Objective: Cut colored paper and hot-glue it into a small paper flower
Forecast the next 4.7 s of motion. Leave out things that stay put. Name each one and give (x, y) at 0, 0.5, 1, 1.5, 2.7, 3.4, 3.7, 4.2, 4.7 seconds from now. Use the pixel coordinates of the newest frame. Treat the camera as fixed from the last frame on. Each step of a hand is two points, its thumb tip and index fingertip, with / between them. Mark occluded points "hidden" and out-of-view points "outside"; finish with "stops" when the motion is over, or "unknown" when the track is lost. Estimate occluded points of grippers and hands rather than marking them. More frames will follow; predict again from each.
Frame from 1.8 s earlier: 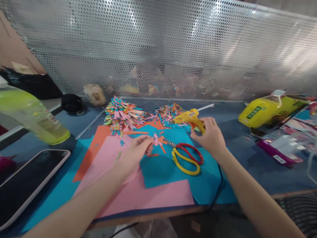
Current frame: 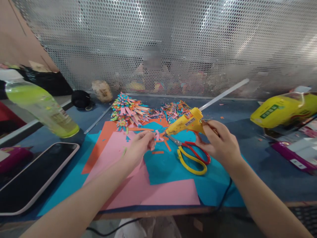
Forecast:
yellow hot glue gun: (189, 122) (187, 123) (187, 120) (193, 128) (196, 129) stops
small pink and orange paper flower: (158, 137) (159, 137) (156, 133) (168, 139) (171, 144) stops
left hand: (156, 135)/(152, 142) (156, 135)/(154, 142) (155, 132)/(151, 138) (165, 138)/(161, 145) (168, 139)/(164, 149) (168, 140)/(165, 149) (168, 140)/(164, 149) (172, 142)/(169, 150) (170, 141)/(168, 149)
right hand: (199, 135)/(197, 126) (198, 136)/(196, 126) (199, 132)/(197, 123) (187, 135)/(184, 134) (177, 149)/(176, 151) (176, 150)/(177, 151) (176, 150)/(178, 152) (177, 148)/(177, 151) (179, 145)/(179, 150)

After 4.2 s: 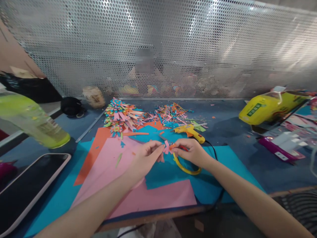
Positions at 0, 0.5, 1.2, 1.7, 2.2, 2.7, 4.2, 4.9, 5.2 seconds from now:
small pink and orange paper flower: (167, 147) (167, 146) (168, 145) (169, 147) (168, 146) (168, 146) (172, 148) (170, 155) (170, 156)
left hand: (166, 145)/(164, 153) (165, 144)/(163, 152) (166, 145)/(166, 151) (167, 148)/(168, 152) (165, 146)/(166, 152) (167, 146)/(168, 152) (165, 163)/(171, 149) (171, 158)/(168, 163) (171, 158)/(169, 163)

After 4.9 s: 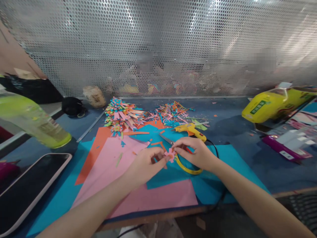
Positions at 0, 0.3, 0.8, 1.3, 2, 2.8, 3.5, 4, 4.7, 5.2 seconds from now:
red and yellow scissors: (184, 161) (184, 161) (184, 161) (184, 161) (184, 161) (184, 161) (184, 161) (184, 159) (189, 152) (185, 144)
small pink and orange paper flower: (170, 155) (171, 155) (171, 149) (170, 148) (174, 142) (175, 140) (172, 148) (169, 159) stops
short orange paper strip: hidden hidden hidden (155, 157) (155, 157) (155, 157) (155, 157) hidden hidden (154, 140)
left hand: (171, 157)/(169, 163) (171, 157)/(169, 163) (167, 151)/(170, 150) (160, 142)/(160, 144) (167, 156)/(168, 148) (162, 145)/(165, 147) (157, 157)/(163, 140) (155, 154)/(162, 144) (152, 154)/(161, 142) (155, 141)/(152, 128)
right hand: (176, 149)/(172, 150) (176, 151)/(173, 152) (173, 153)/(175, 154) (173, 151)/(176, 155) (175, 144)/(182, 148) (177, 141)/(181, 146) (175, 150)/(170, 149) (180, 153)/(172, 148) (195, 158)/(184, 139) (187, 154)/(181, 133)

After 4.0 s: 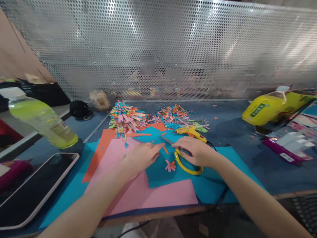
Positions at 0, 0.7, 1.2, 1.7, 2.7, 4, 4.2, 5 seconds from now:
red and yellow scissors: (185, 159) (189, 153) (185, 146) (185, 148) (185, 154) (184, 149) stops
short orange paper strip: hidden hidden (156, 141) (150, 133) (155, 135) (158, 141) (156, 142) (156, 139)
left hand: (156, 155)/(164, 145) (154, 154)/(163, 144) (157, 142)/(154, 130) (152, 134)/(145, 122) (156, 138)/(150, 126) (158, 142)/(156, 135) (159, 143)/(156, 136) (158, 141)/(158, 139)
right hand: (181, 153)/(173, 149) (195, 159)/(185, 141) (187, 155)/(181, 135) unknown

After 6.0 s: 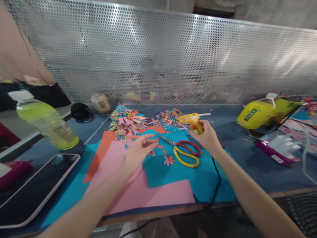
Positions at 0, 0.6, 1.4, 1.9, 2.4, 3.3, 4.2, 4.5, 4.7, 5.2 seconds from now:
yellow hot glue gun: (192, 120) (183, 124) (182, 125) (182, 125) (182, 125) (190, 131) (191, 135) stops
small pink and orange paper flower: (169, 161) (169, 161) (169, 161) (169, 161) (169, 161) (169, 161) (167, 159) (168, 155) (166, 158) (167, 152)
short orange paper strip: (157, 141) (159, 142) (159, 142) (160, 143) (161, 143) (160, 142) (163, 145) (164, 146) (164, 146) (162, 141)
right hand: (189, 130)/(197, 122) (187, 135)/(190, 121) (188, 134)/(189, 123) (188, 135)/(188, 124) (188, 135)/(189, 124) (190, 136)/(196, 131) (173, 162)/(167, 159) (173, 157)/(167, 157) (173, 161)/(168, 157) (171, 155)/(167, 153)

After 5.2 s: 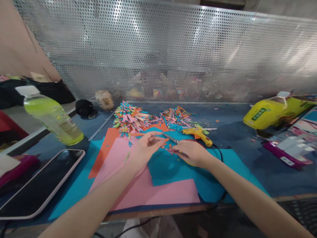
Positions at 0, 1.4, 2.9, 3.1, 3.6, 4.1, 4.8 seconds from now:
small pink and orange paper flower: (171, 150) (173, 144) (174, 145) stops
left hand: (166, 141)/(162, 134) (175, 151)/(171, 145) (171, 147)/(168, 140) (171, 148)/(168, 139) (172, 147)/(170, 138) (171, 144)/(170, 138) (170, 143)/(170, 139)
right hand: (176, 154)/(171, 151) (176, 146)/(177, 146) (178, 146)/(180, 145) stops

